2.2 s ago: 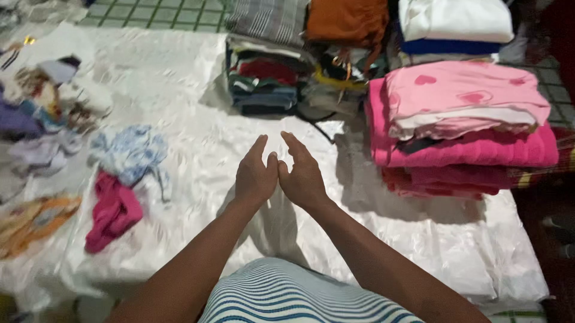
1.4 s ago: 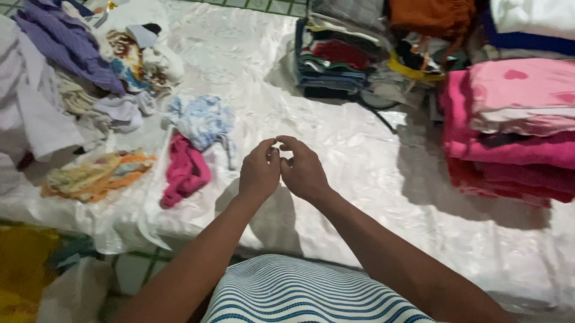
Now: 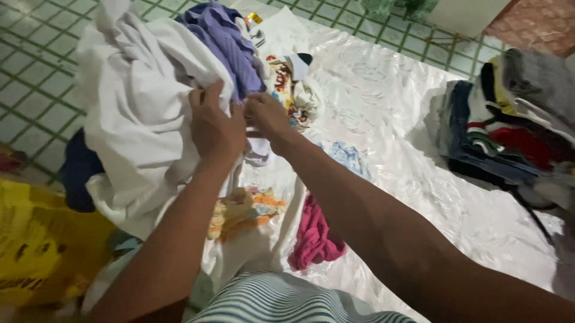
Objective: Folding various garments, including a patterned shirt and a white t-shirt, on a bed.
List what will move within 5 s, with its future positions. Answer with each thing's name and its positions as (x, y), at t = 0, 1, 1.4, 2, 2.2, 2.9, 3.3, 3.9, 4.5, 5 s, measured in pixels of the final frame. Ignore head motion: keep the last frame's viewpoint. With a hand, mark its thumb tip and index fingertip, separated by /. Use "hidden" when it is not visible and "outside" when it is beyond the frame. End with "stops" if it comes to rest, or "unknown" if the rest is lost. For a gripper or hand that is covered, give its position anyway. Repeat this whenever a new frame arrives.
floral patterned shirt: (280, 83) (282, 90) (288, 108) (368, 167) (370, 184) (429, 231) (412, 220) (378, 219) (373, 212) (502, 255)
left hand: (237, 108)/(218, 85) (275, 123)/(272, 118) (316, 125)/(312, 128) (369, 178)/(358, 168) (374, 188)/(357, 178) (433, 257)/(426, 251) (384, 224)/(373, 221) (346, 202)/(330, 201) (379, 213)/(359, 207) (509, 230)/(516, 218)
right hand: (246, 106)/(245, 97) (275, 117)/(278, 122) (315, 103)/(299, 113) (420, 202)/(408, 206) (439, 209)/(425, 212) (566, 284)/(551, 284) (474, 270)/(489, 244) (415, 251)/(429, 242) (393, 223)/(403, 212) outside/(532, 230)

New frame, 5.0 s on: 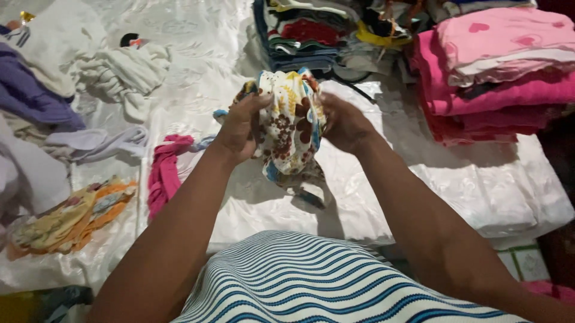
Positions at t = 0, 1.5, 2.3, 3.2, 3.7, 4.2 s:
floral patterned shirt: (287, 124) (289, 135) (306, 119) (289, 110) (278, 113) (225, 104)
light blue patterned garment: (186, 146) (186, 146) (186, 146) (349, 122) (340, 129) (329, 131)
left hand: (268, 100)/(277, 90) (218, 113)/(211, 122) (269, 116)/(241, 98) (271, 135)/(240, 101) (320, 142)/(310, 124) (248, 114)/(220, 102)
right hand: (322, 96)/(303, 97) (391, 98)/(400, 102) (354, 114)/(336, 101) (321, 150)/(326, 139) (345, 141)/(361, 131) (334, 143)/(358, 118)

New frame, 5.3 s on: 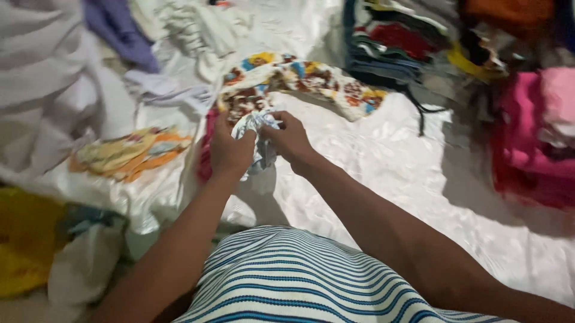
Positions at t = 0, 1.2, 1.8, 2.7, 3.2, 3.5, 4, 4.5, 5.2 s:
floral patterned shirt: (287, 81) (287, 81) (287, 87) (346, 133) (364, 148) (368, 153) (334, 161) (324, 174) (345, 145)
light blue patterned garment: (256, 139) (161, 99) (163, 108) stops
small magenta garment: (208, 144) (120, 88) (134, 93) stops
left hand: (251, 130)/(224, 110) (149, 97)/(114, 94) (243, 104)/(224, 82) (274, 112)/(246, 102) (317, 149)/(298, 164) (310, 144)/(312, 150) (237, 151)/(225, 151) (321, 191)/(322, 177) (274, 89)/(270, 79)
right hand: (262, 129)/(264, 120) (159, 109)/(162, 74) (248, 104)/(273, 88) (451, 150)/(436, 149) (436, 190)/(442, 204) (429, 196)/(423, 204) (423, 159)/(436, 149) (337, 134)/(340, 104) (458, 158)/(449, 159)

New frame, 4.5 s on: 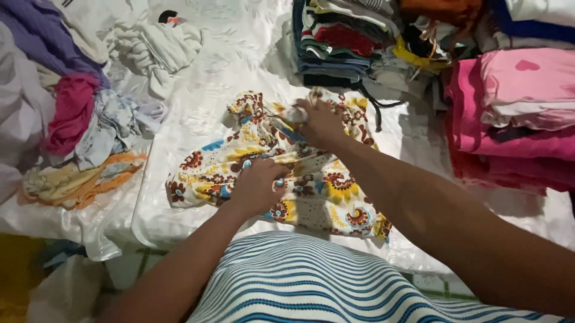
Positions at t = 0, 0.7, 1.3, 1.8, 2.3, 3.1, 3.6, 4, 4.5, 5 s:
floral patterned shirt: (292, 170) (307, 138) (325, 124) (296, 168) (291, 170) (308, 154) (315, 152) (319, 151) (318, 151) (317, 163)
left hand: (286, 187)/(286, 174) (223, 92)/(216, 81) (233, 95)/(237, 101) (215, 170)/(201, 175) (231, 136)/(233, 122) (244, 102)/(230, 76) (219, 143)/(210, 144) (229, 168)/(199, 168) (182, 142)/(171, 142) (236, 152)/(227, 139)
right hand: (299, 128)/(297, 98) (414, 136)/(407, 138) (439, 122)/(430, 116) (408, 170)/(401, 191) (354, 128)/(354, 111) (404, 134)/(429, 114) (404, 185)/(403, 189) (415, 212)/(413, 212) (440, 210)/(433, 209) (414, 195)/(430, 188)

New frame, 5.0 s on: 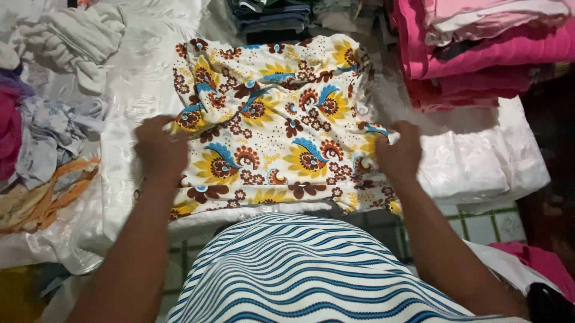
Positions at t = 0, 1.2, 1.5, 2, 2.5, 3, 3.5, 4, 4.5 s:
floral patterned shirt: (274, 126) (266, 137) (260, 120) (258, 123) (262, 137) (256, 112) (264, 116) (273, 106) (273, 119)
left hand: (186, 132)/(173, 121) (178, 66)/(182, 55) (139, 8)/(134, 13) (186, 60)/(182, 49) (177, 67)/(172, 57) (165, 30)/(147, 35) (200, 62)/(176, 45) (226, 128)/(214, 105) (240, 166)/(221, 144)
right hand: (377, 137)/(390, 127) (338, 59)/(349, 61) (348, 36)/(356, 36) (333, 46)/(344, 45) (309, 66)/(312, 56) (340, 8)/(344, 15) (331, 71)/(353, 50) (324, 126)/(335, 104) (350, 166)/(355, 143)

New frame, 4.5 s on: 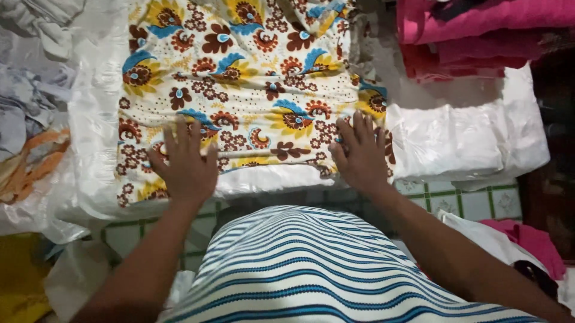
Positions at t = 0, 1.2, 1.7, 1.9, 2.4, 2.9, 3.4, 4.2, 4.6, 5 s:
floral patterned shirt: (252, 90) (256, 84) (245, 83) (244, 87) (251, 54) (250, 54) (248, 52) (250, 53) (255, 77) (246, 91)
left hand: (213, 144)/(192, 119) (131, 152)/(114, 154) (106, 155)/(93, 153) (103, 164)/(88, 162) (72, 94)/(77, 97) (133, 133)/(124, 135) (133, 126)/(129, 127) (99, 114)/(104, 121) (127, 134)/(114, 138) (119, 155)/(82, 146)
right hand: (334, 146)/(341, 120) (376, 144)/(377, 152) (385, 143)/(383, 136) (408, 129)/(408, 124) (425, 68)/(411, 67) (386, 123)/(392, 128) (384, 114)/(384, 121) (393, 110)/(391, 111) (388, 142)/(394, 138) (386, 144)/(405, 127)

